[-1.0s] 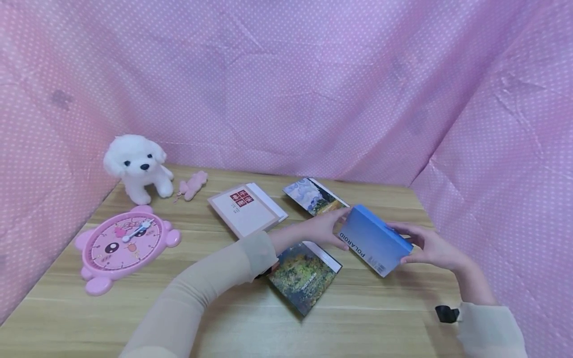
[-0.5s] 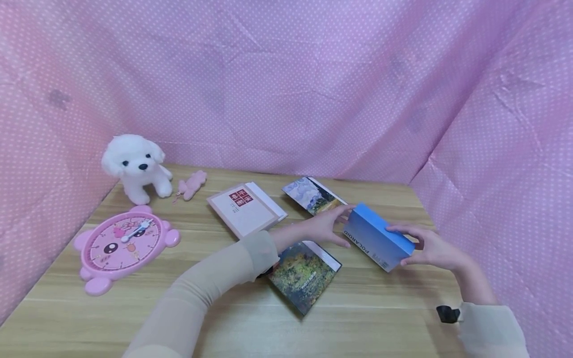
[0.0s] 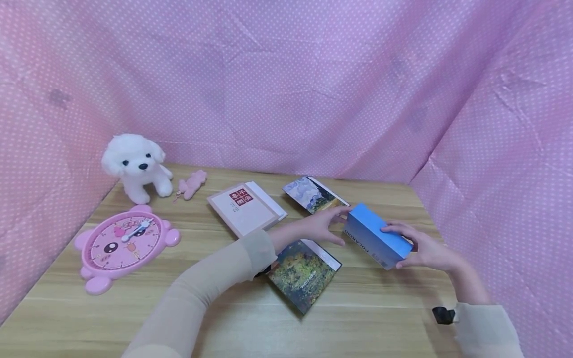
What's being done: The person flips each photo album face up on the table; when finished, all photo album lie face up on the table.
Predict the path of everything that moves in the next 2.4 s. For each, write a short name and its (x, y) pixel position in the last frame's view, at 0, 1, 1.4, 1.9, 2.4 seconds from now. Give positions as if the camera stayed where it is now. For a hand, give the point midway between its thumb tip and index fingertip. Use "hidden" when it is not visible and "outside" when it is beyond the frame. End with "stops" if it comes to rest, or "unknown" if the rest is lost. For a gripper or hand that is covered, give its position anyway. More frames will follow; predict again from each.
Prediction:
blue Polaroid photo album: (377, 237) (367, 244) stops
left hand: (349, 227) (337, 239) (333, 247) (334, 252) (336, 256)
right hand: (391, 249) (375, 262) (371, 264) stops

